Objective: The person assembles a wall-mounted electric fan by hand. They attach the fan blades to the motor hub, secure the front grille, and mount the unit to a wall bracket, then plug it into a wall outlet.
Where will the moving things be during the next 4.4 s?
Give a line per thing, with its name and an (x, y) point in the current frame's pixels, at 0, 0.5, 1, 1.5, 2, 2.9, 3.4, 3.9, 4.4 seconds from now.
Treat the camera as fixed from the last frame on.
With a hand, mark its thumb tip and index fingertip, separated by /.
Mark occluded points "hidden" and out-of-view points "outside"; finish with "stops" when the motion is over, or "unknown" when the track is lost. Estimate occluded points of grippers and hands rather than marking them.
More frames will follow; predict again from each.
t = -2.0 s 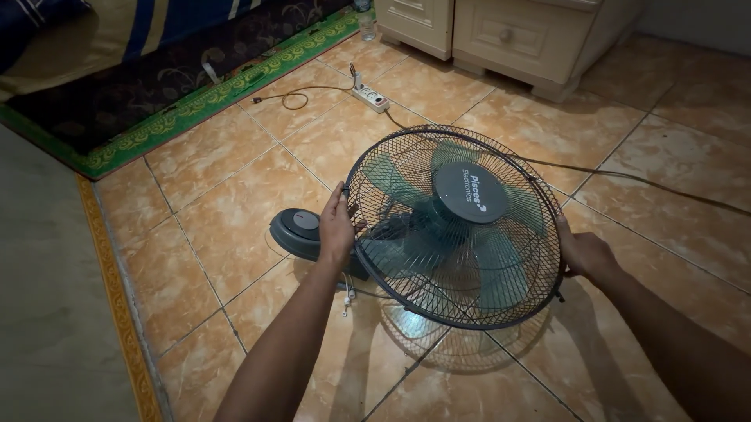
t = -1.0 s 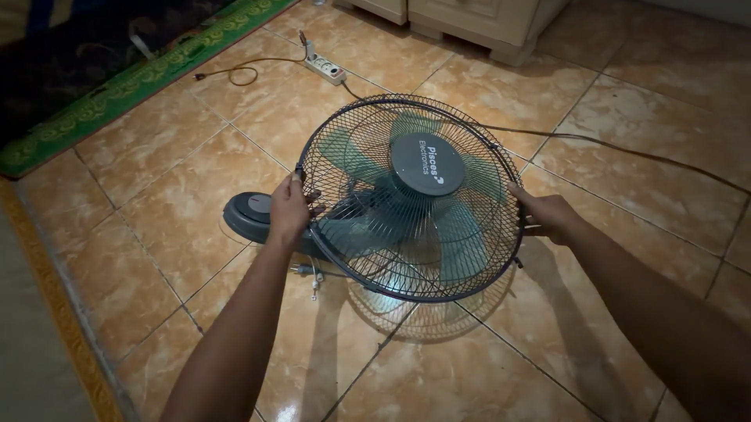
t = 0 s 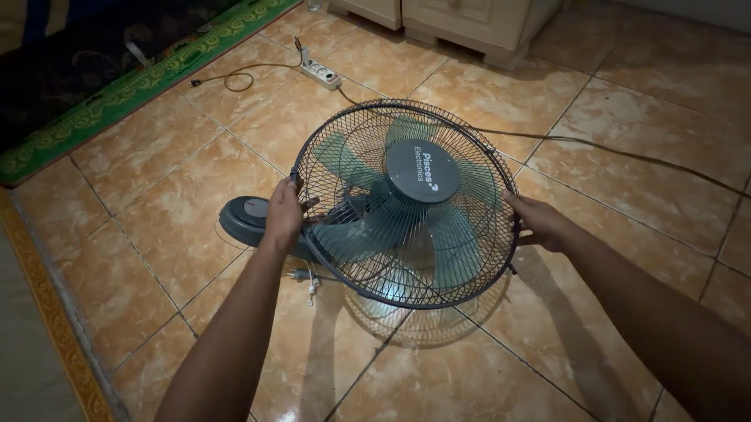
grey wall fan with teal blades: (399, 207) (402, 215) (405, 220) (409, 195) (421, 189) (425, 201) (449, 181) (461, 198) (456, 196)
left hand: (291, 183)/(302, 177) (298, 160)/(309, 192) (301, 173)/(317, 193) (332, 208)/(316, 197) (355, 261)/(326, 216) (369, 279)/(340, 237) (392, 277)/(364, 242) (394, 282)/(365, 234) (360, 223)/(366, 220)
right hand: (505, 193)/(501, 205) (505, 195)/(509, 206) (508, 188)/(508, 203) (529, 174)/(522, 182) (552, 165)/(559, 156) (550, 158)/(568, 145) (579, 107)/(616, 93) (596, 141)/(622, 129) (576, 151)/(595, 144)

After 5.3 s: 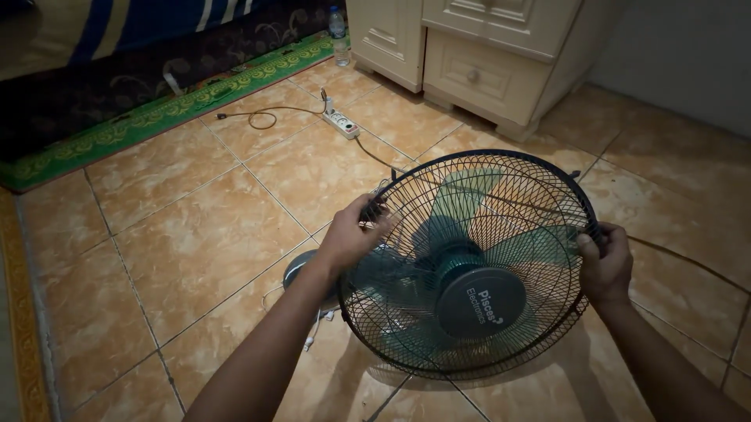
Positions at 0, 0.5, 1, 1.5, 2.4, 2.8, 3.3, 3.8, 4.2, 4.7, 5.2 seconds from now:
grey wall fan with teal blades: (458, 265) (456, 267) (455, 266) (458, 271) (455, 276) (454, 275) (455, 274) (447, 277) (448, 281) (445, 280) (439, 282)
left hand: (397, 219)/(382, 204) (410, 249)/(384, 187) (415, 246)/(391, 171) (419, 249)/(397, 162) (387, 167)/(404, 186) (388, 166)/(408, 189) (390, 166)/(406, 190) (389, 174)/(407, 191) (391, 175)/(400, 188) (397, 170)/(406, 185) (411, 224)/(396, 206)
right hand: (582, 236)/(595, 228) (573, 240)/(590, 228) (564, 245)/(583, 228) (565, 248)/(578, 230) (560, 250)/(580, 232) (559, 251)/(578, 232) (562, 250)/(580, 232) (553, 249)/(572, 230) (553, 250)/(571, 230) (550, 247)/(572, 227) (568, 249)/(542, 260)

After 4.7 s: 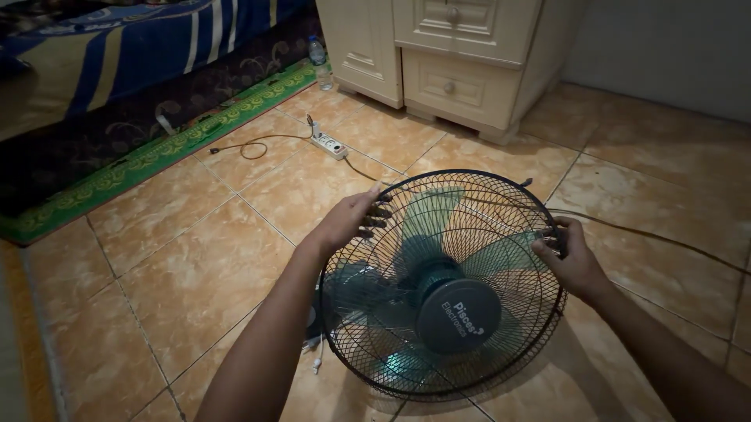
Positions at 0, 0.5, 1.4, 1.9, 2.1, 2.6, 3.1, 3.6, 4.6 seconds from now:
grey wall fan with teal blades: (437, 287) (432, 290) (429, 255) (411, 256) (402, 262) (397, 241) (398, 249) (397, 253) (393, 260)
left hand: (376, 188)/(388, 200) (394, 238)/(380, 221) (333, 215)/(322, 178) (365, 223)/(331, 150) (373, 223)/(323, 156) (364, 254)/(316, 158) (385, 283)/(352, 191) (391, 280)/(368, 197) (402, 289)/(383, 207)
right hand: (533, 244)/(554, 222) (554, 243)/(531, 256) (533, 145)/(538, 156) (466, 141)/(493, 128) (463, 148)/(488, 126) (461, 179)/(475, 121) (469, 222)/(478, 151) (374, 195)/(411, 171) (417, 219)/(421, 201)

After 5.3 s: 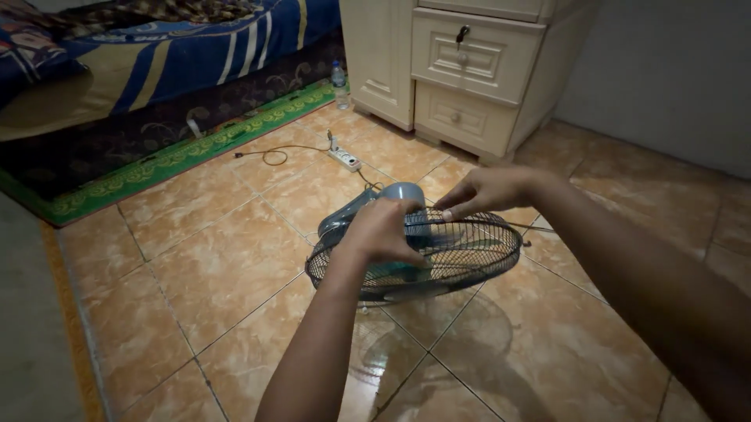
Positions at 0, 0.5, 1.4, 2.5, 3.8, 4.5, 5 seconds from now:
grey wall fan with teal blades: (411, 244) (421, 229) (416, 228) (421, 248) (422, 252) stops
left hand: (423, 265)/(418, 206) (419, 239)/(395, 184) (364, 268)/(356, 190) (414, 280)/(387, 211) (419, 274)/(400, 219) (417, 274)/(400, 215) (413, 278)/(402, 216)
right hand: (448, 219)/(440, 207) (531, 196)/(510, 198) (531, 180)/(495, 183) (469, 184)/(465, 187) (405, 226)/(417, 216) (417, 225)/(416, 212) (419, 230)/(417, 215)

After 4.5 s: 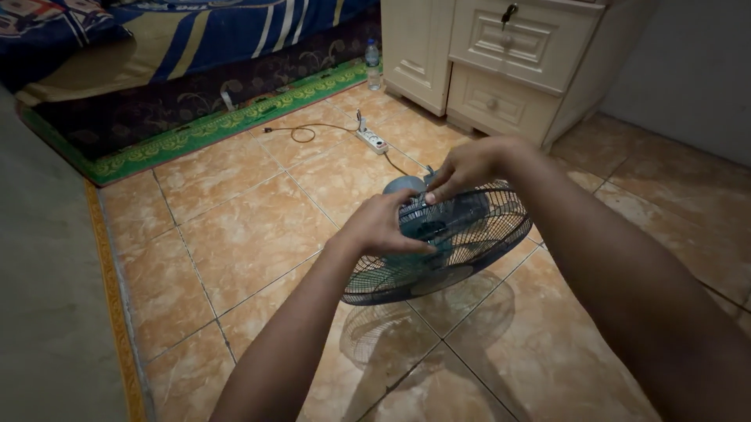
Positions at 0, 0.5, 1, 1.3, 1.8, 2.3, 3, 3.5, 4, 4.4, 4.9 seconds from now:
grey wall fan with teal blades: (437, 237) (440, 232) (429, 229) (416, 229) (391, 231) (389, 233) (390, 235) (386, 239) (388, 242) (379, 240) (365, 245)
left hand: (425, 253)/(413, 192) (421, 256)/(415, 193) (406, 254)/(400, 192) (382, 258)/(375, 200) (329, 257)/(318, 199) (367, 238)/(337, 181) (366, 231)/(333, 183) (368, 238)/(335, 189) (376, 241)/(342, 189) (328, 194)/(310, 177) (248, 268)/(273, 275)
right hand: (430, 203)/(431, 191) (432, 208)/(431, 193) (529, 164)/(530, 149) (482, 233)/(498, 182) (454, 236)/(465, 187) (444, 250)/(457, 202) (452, 225)/(451, 199) (451, 208)/(455, 217) (411, 255)/(406, 177) (406, 251)/(410, 188) (409, 253)/(415, 192)

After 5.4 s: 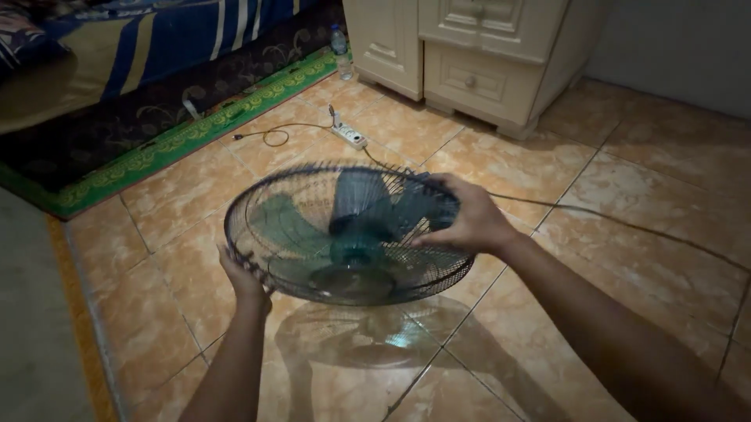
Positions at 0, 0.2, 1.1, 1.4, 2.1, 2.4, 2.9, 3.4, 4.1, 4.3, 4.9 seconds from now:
grey wall fan with teal blades: (357, 232) (376, 192) hidden hidden hidden hidden hidden hidden hidden hidden hidden
left hand: (223, 247)/(254, 248) (220, 187)/(256, 180) outside outside unknown
right hand: (418, 246)/(425, 182) (457, 195)/(469, 142) unknown

